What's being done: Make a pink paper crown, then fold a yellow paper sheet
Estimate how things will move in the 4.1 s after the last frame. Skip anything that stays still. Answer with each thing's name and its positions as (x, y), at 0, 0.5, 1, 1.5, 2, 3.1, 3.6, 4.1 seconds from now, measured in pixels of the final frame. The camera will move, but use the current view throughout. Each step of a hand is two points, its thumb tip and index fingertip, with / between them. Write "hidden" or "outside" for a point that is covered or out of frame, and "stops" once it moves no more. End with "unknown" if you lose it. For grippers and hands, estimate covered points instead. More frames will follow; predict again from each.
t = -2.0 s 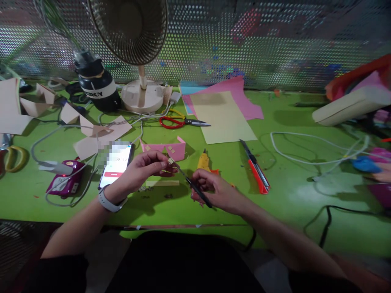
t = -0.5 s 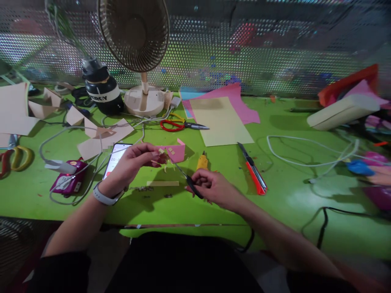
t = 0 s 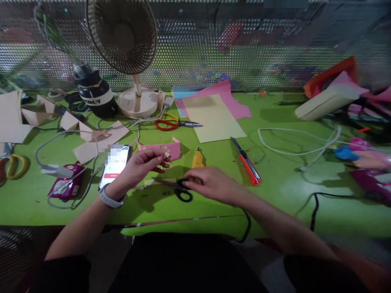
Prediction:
tiny yellow paper cutout: (167, 155) (173, 162) (168, 161) (169, 158) (170, 156) (172, 163) stops
yellow glue gun: (198, 160) (198, 160) (198, 160) (198, 160) (205, 161) (197, 171) stops
left hand: (167, 158)/(168, 159) (172, 166)/(174, 164) (168, 164)/(169, 170) (169, 161)/(168, 166) (171, 159)/(170, 164) (172, 166)/(175, 168) stops
right hand: (184, 183)/(183, 181) (176, 165)/(171, 163) (179, 167)/(167, 163) (201, 165)/(198, 154) (210, 171)/(210, 164) (192, 189)/(204, 184) stops

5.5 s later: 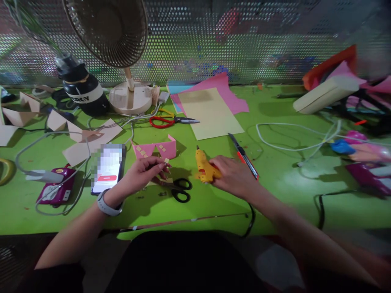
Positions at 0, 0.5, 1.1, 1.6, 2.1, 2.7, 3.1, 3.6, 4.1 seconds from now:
tiny yellow paper cutout: (167, 160) (171, 167) (170, 169) (171, 172) hidden hidden hidden hidden hidden
left hand: (168, 165)/(168, 169) (170, 172)/(170, 176) (168, 172)/(170, 178) (167, 174)/(171, 181) (161, 158)/(162, 169) (156, 152)/(159, 139) (155, 154)/(159, 142) (155, 154)/(160, 144) (156, 154)/(161, 147)
right hand: (206, 175)/(210, 168) (183, 170)/(178, 169) (179, 171)/(173, 170) (178, 172)/(173, 172) (179, 156)/(177, 158) (170, 150)/(171, 151) (170, 151)/(170, 152) (173, 150)/(170, 151) (173, 149)/(173, 152)

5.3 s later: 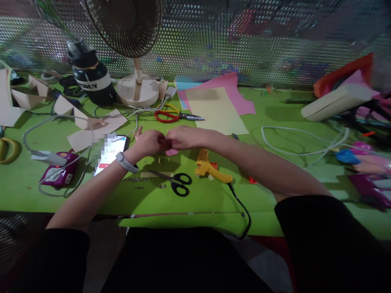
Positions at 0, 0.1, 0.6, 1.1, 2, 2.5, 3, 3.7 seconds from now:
pink paper crown: (166, 146) (166, 146) (166, 145) (167, 145) (171, 137) (171, 139) (171, 138) (185, 100)
left hand: (167, 148)/(162, 148) (165, 147)/(162, 148) (163, 147)/(162, 148) (165, 147)/(163, 147) (160, 136)/(154, 138) (160, 138)/(155, 141) (161, 137)/(156, 140) (124, 74)/(147, 92)
right hand: (173, 146)/(174, 149) (173, 147)/(173, 148) (168, 149)/(168, 138) (170, 148)/(163, 138) (181, 145)/(171, 126) (182, 150)/(169, 129) (180, 117)/(172, 129) (200, 94)/(197, 94)

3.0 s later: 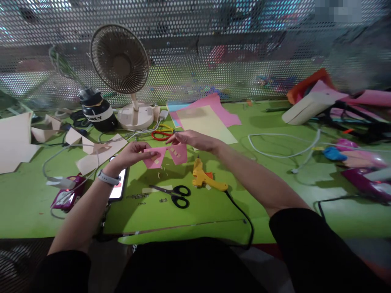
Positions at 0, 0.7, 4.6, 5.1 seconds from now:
pink paper crown: (166, 155) (172, 124) (231, 109) (231, 109)
yellow paper sheet: (204, 124) (204, 124) hidden (197, 127)
left hand: (158, 155)/(155, 157) (125, 110)/(144, 119) (151, 175)/(153, 174) (158, 189)/(162, 187)
right hand: (171, 137)/(168, 147) (186, 117)/(185, 117) unknown

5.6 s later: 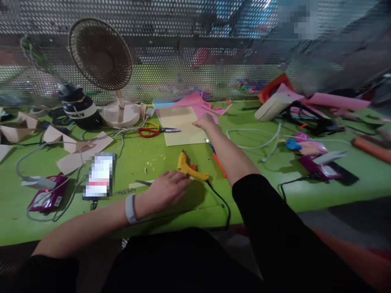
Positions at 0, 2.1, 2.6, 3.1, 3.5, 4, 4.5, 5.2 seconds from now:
black-handled scissors: (148, 184) (148, 184) (148, 184) (148, 184) (148, 184) (148, 184) (159, 168) (171, 149)
yellow glue gun: (188, 168) (207, 153) stops
pink paper crown: (214, 110) (210, 103) (211, 102) (173, 101) (170, 107) (176, 113) stops
yellow paper sheet: (182, 125) hidden (125, 143) (127, 146) (130, 145) (121, 145) (114, 149) (120, 147)
narrow yellow paper strip: (137, 186) (137, 186) (137, 186) (137, 186) (137, 186) (137, 186) (145, 170) hidden
right hand: (193, 122)/(199, 119) (206, 109)/(208, 105) (211, 104)/(212, 105) (182, 97)/(180, 97) (179, 101)/(173, 98) (163, 179)/(153, 164) (167, 173)/(149, 169) (158, 158)/(151, 145)

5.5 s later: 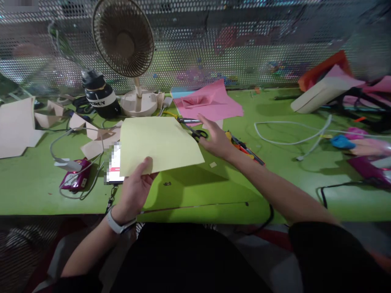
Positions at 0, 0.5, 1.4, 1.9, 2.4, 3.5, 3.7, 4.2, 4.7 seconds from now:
yellow paper sheet: (158, 145) (174, 161) (174, 159) (171, 160) (170, 163) (168, 162) stops
left hand: (147, 158)/(142, 151) (170, 207)/(172, 200) (167, 175)/(157, 182) (163, 164)/(163, 155) (166, 167)/(170, 157) (186, 206)/(189, 175) (186, 205)/(190, 175) (184, 204)/(187, 177) (183, 202)/(189, 175)
right hand: (198, 139)/(197, 113) (192, 188)/(174, 185) (205, 183)/(198, 167) (188, 200)/(181, 173) (191, 201)/(181, 176) (189, 190)/(182, 170) (189, 191)/(182, 170) (190, 204)/(185, 176) (190, 207)/(187, 177)

